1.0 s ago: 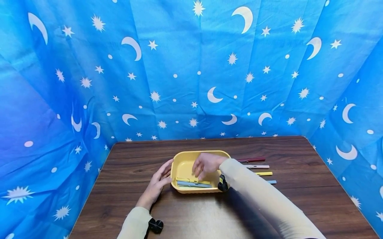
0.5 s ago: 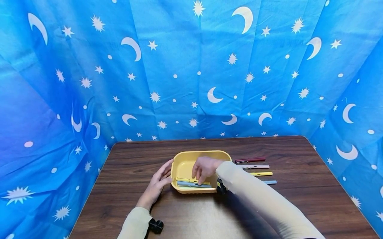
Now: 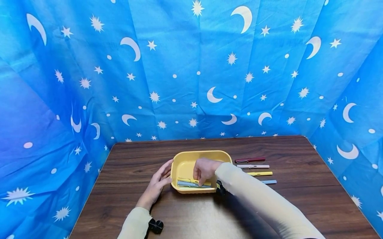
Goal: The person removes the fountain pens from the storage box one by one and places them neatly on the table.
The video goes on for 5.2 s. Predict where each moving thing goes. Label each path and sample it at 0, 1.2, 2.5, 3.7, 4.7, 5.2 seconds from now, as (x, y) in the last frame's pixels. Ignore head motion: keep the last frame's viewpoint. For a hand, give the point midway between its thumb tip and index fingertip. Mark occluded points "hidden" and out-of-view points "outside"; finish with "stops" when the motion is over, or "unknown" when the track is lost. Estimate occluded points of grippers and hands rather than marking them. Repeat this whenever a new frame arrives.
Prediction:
yellow fountain pen: (193, 181) (194, 179) (207, 168) (242, 166) (259, 182) (261, 188)
right hand: (190, 181) (191, 177) (204, 168) (236, 167) (254, 181) (255, 186)

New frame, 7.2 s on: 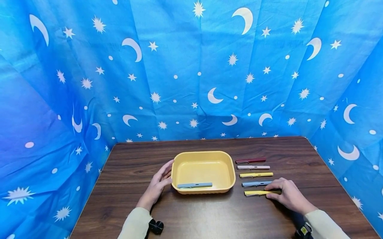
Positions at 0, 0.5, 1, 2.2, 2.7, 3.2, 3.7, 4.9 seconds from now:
yellow fountain pen: (262, 193) (261, 193) (254, 193) stops
right hand: (254, 190) (255, 189) (245, 172) (191, 156) (184, 162) (188, 170) (191, 178) (193, 183)

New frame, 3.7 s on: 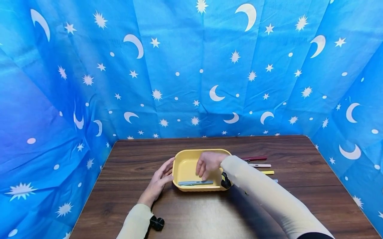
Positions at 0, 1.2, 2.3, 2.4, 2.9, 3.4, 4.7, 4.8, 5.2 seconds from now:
light blue fountain pen: (196, 183) (195, 183) (195, 181) (196, 179) (200, 172) (212, 169) (259, 182) (262, 185) (266, 196)
right hand: (192, 176) (194, 181) (193, 178) (194, 177) (199, 170) (209, 166) (258, 180) (260, 182) (265, 193)

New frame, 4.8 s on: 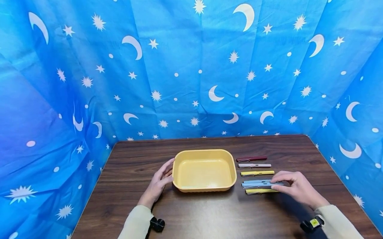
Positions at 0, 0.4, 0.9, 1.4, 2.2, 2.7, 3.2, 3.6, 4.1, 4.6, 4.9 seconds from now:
light blue fountain pen: (262, 185) (262, 196) (265, 202) (267, 202) (271, 202) (270, 202) (267, 203) (267, 202) (254, 204) stops
right hand: (260, 182) (265, 193) (267, 201) (267, 202) (266, 200) (265, 199) (266, 199) (267, 198) (265, 178) (242, 158) (224, 155)

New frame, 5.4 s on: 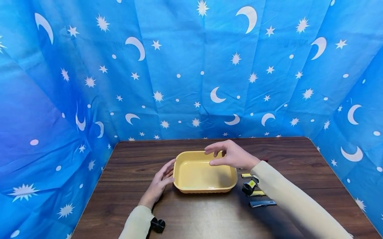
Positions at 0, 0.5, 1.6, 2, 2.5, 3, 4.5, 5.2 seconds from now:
pale green fountain pen: hidden hidden hidden hidden hidden (201, 185) (229, 163) (255, 176)
right hand: (198, 156) (187, 169) (195, 185) (203, 186) (203, 186) (200, 183) (227, 165) (255, 176)

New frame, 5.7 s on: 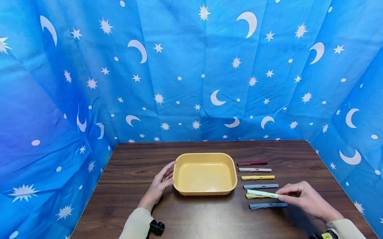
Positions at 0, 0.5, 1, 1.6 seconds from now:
pale green fountain pen: (267, 195) (273, 207) (273, 217) (273, 218)
right hand: (267, 193) (272, 203) (272, 211) (270, 214)

